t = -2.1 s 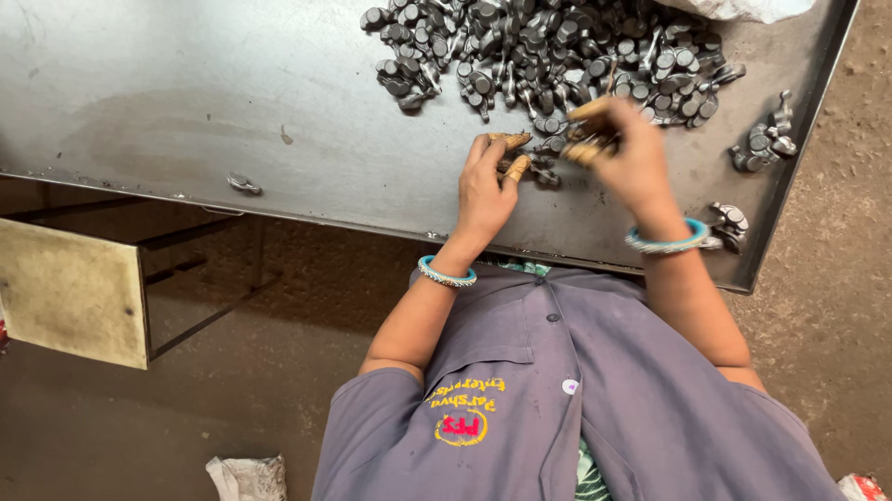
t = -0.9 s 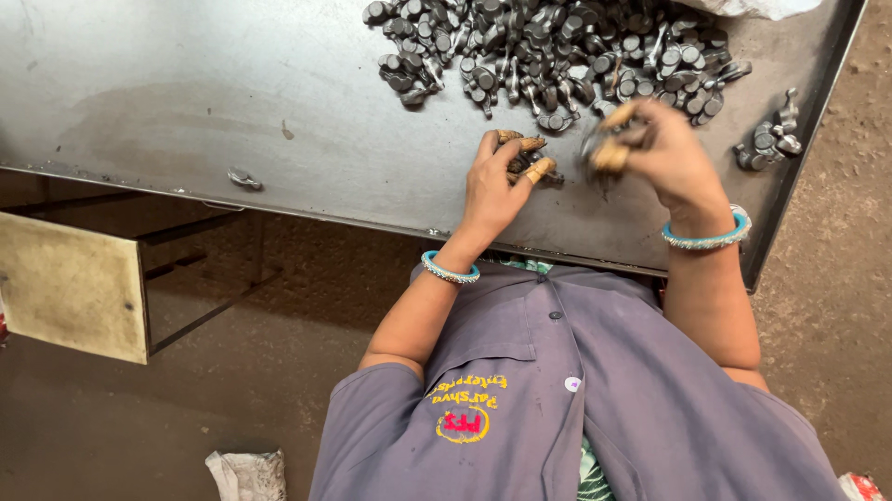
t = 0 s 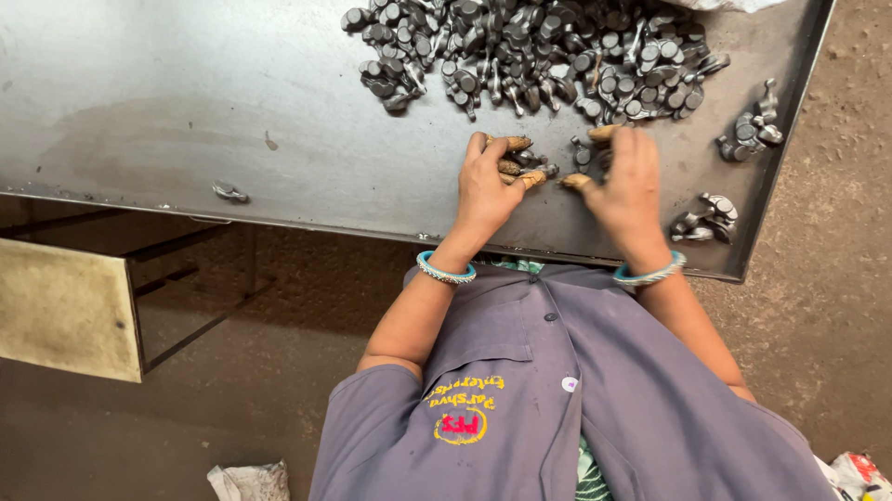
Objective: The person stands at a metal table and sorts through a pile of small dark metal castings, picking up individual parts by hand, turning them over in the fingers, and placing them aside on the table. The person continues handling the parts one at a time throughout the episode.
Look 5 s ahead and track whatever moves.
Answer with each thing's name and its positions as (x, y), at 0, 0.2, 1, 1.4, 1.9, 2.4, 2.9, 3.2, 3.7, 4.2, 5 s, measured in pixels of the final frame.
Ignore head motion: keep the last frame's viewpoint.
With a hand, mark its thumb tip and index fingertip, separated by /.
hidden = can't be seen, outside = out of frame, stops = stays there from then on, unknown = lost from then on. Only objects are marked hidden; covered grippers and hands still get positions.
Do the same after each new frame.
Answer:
dark metal casting: (583, 153) (581, 150) (630, 107) hidden hidden hidden hidden hidden hidden hidden hidden
dark metal casting: (541, 170) (541, 171) (554, 170) (555, 171) (570, 177) hidden hidden hidden hidden hidden hidden
dark metal casting: (524, 157) (527, 159) (531, 154) (531, 154) (532, 154) (533, 154) (565, 158) (572, 169) (588, 156) hidden hidden
bunch of dark metal castings: (393, 81) (393, 81) (393, 81) (393, 81) (393, 81) (393, 81) (410, 84) (427, 107) (467, 132) (490, 141) (552, 139)
left hand: (530, 176)/(520, 144) (523, 180)/(515, 145) (535, 174)/(521, 140) (517, 156)/(515, 140) (556, 162)/(558, 150) (431, 117)/(384, 35) (430, 128)/(388, 48) (446, 154)/(405, 84) (477, 182)/(439, 114) (505, 191)/(457, 128) (549, 179)/(532, 124)
right hand: (576, 176)/(601, 139) (580, 163)/(602, 135) (612, 133)/(639, 89) (559, 181)/(576, 159) (589, 171)/(577, 162) (579, 129)/(601, 89) (571, 169)/(587, 132) (586, 177)/(597, 147) (594, 138)/(603, 128) (548, 115)/(552, 86) (598, 188)/(596, 170)

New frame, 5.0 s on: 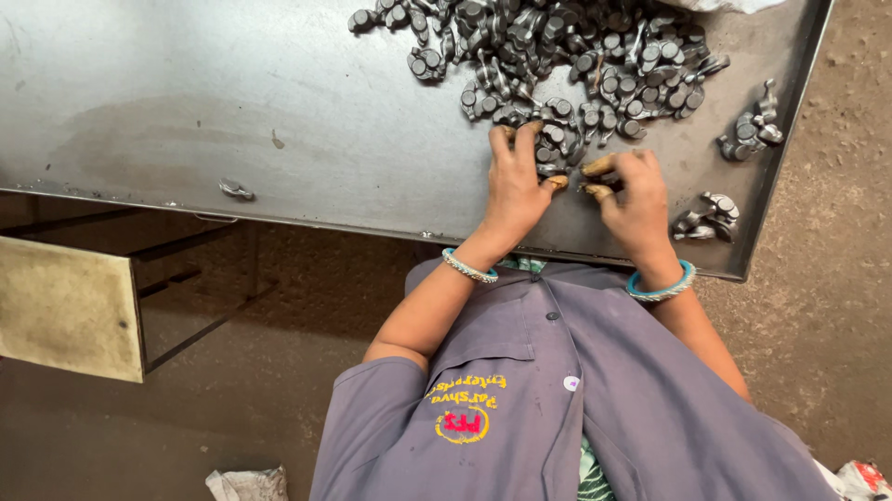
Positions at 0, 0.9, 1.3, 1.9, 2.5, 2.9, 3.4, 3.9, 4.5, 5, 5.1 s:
dark metal casting: (599, 181) (597, 177) (601, 185) (590, 203) hidden hidden hidden hidden hidden hidden hidden
dark metal casting: hidden hidden hidden hidden (579, 169) (605, 172) (616, 176) hidden hidden hidden hidden
dark metal casting: hidden hidden hidden hidden hidden (550, 176) (550, 176) (553, 175) (566, 203) (601, 175) (597, 179)
left hand: (551, 180)/(534, 125) (559, 195)/(548, 156) (574, 180)/(574, 173) (571, 180)/(570, 182) (543, 185)/(535, 151) (546, 192)/(541, 155) (545, 190)/(539, 158) (522, 182)/(517, 149) (529, 184)/(530, 150) (564, 194)/(566, 158) (571, 195)/(572, 163)
right hand: (599, 189)/(598, 171) (596, 181)/(610, 160) (616, 179)/(611, 161) (603, 189)/(605, 184) (570, 186)/(580, 151) (605, 183)/(632, 156) (629, 181)/(616, 163) (592, 155)/(613, 122) (580, 208)/(572, 196) (620, 183)/(635, 158) (616, 183)/(628, 160)

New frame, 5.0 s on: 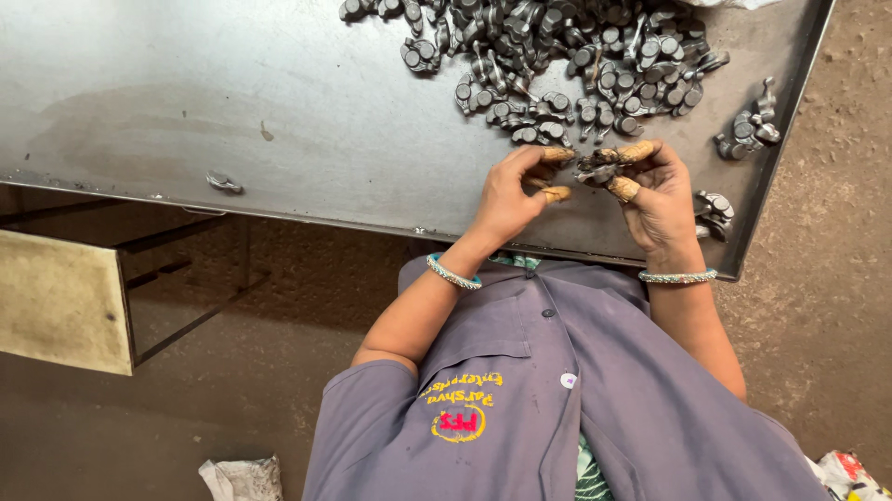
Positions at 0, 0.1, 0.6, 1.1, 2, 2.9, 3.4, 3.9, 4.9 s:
dark metal casting: hidden hidden hidden hidden hidden (555, 172) (555, 172) (589, 170) hidden
left hand: (559, 190)/(562, 153) (566, 191)/(568, 159) (562, 175)/(562, 173) (542, 123)/(518, 91) (547, 159)/(532, 99) (525, 179)/(509, 133) (530, 180)/(518, 137) (574, 190)/(567, 163) (529, 183)/(512, 134)
right hand: (615, 180)/(631, 155) (612, 180)/(624, 156) (593, 180)/(597, 170) (627, 106)/(634, 95) (580, 174)/(590, 154) (605, 202)/(607, 180) (583, 176)/(581, 158) (611, 176)/(615, 154) (560, 164)/(567, 127)

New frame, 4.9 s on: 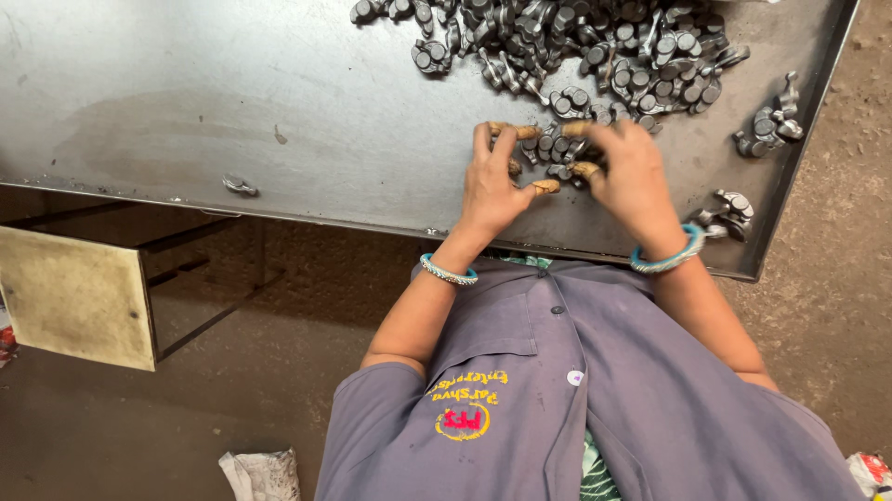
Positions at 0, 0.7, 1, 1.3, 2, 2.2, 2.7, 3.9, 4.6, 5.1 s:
bunch of dark metal castings: (577, 150) (608, 169) (613, 172) (600, 180) hidden hidden hidden hidden hidden hidden
dark metal casting: hidden (565, 165) (565, 165) (565, 165) (569, 163) (607, 166) (605, 176) hidden hidden hidden
dark metal casting: hidden hidden hidden hidden (556, 139) (556, 139) (556, 139) (598, 162) (612, 176) hidden
left hand: (542, 181)/(524, 133) (544, 189)/(532, 132) (543, 186)/(528, 132) (541, 185)/(526, 131) (539, 191)/(530, 131) (544, 186)/(533, 132) (539, 186)/(529, 137) (546, 188)/(548, 128) (541, 185)/(536, 130) (534, 176)/(515, 122)
right hand: (573, 162)/(580, 125) (596, 183)/(627, 151) (626, 177)/(632, 138) (614, 187)/(608, 158) (582, 176)/(584, 150) (610, 180)/(625, 147) (609, 186)/(610, 160) (599, 174)/(618, 153) (625, 178)/(622, 158) (555, 149)/(576, 116)

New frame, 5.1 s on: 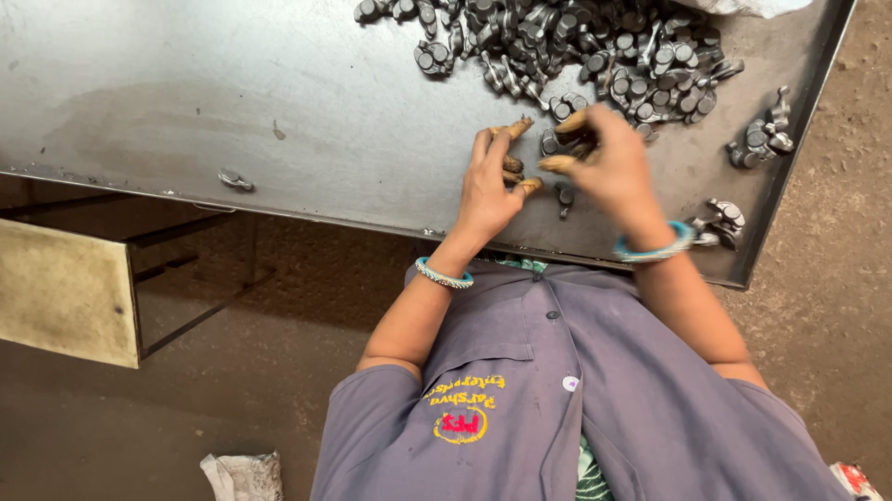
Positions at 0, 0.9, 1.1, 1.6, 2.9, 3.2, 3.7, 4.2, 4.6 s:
dark metal casting: (551, 145) (591, 181) (592, 194) hidden hidden hidden hidden hidden hidden
bunch of dark metal castings: hidden hidden hidden (439, 50) (449, 30) (461, 36) (511, 115) (523, 157) (523, 157)
dark metal casting: hidden hidden hidden hidden hidden hidden (588, 186) (602, 181) (616, 186)
left hand: (531, 181)/(514, 127) (530, 176)/(510, 131) (531, 176)/(509, 132) (521, 170)/(509, 131) (452, 42)/outside (451, 71)/outside (494, 145)/(485, 59) (503, 131)/(435, 61) (434, 48)/outside
right hand: (552, 155)/(574, 123) (607, 170)/(595, 164) (599, 169)/(596, 160) (574, 215)/(570, 194) (561, 137)/(565, 95) (565, 143)/(550, 121) (610, 208)/(589, 205) (604, 190)/(623, 169) (631, 194)/(632, 173)

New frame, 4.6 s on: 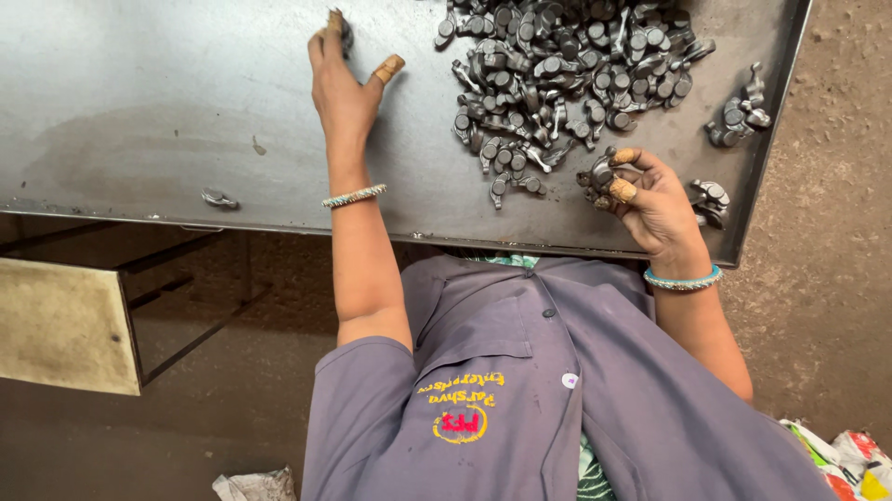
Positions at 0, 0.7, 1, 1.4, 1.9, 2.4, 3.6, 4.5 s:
bunch of dark metal castings: (507, 153) (507, 157) (506, 161) (509, 136) (498, 129) stops
dark metal casting: (344, 35) (448, 133) (448, 132) (449, 112) stops
dark metal casting: hidden hidden (551, 162) (597, 165) (588, 178) hidden hidden hidden
dark metal casting: hidden hidden hidden hidden hidden (540, 171) (557, 180) (569, 179)
left hand: (409, 51)/outside (484, 196)/(444, 121) (510, 197)/(465, 138) (518, 159)/(471, 99) (544, 187)/(529, 146) (520, 177)/(506, 138) (552, 196)/(545, 163) (550, 177)/(558, 155)
right hand: (617, 181)/(617, 159) (560, 178)/(550, 143) (569, 172)/(557, 156) (613, 178)/(632, 143) (595, 174)/(592, 158) (578, 152)/(572, 123) (594, 184)/(585, 159) (578, 183)/(585, 163)

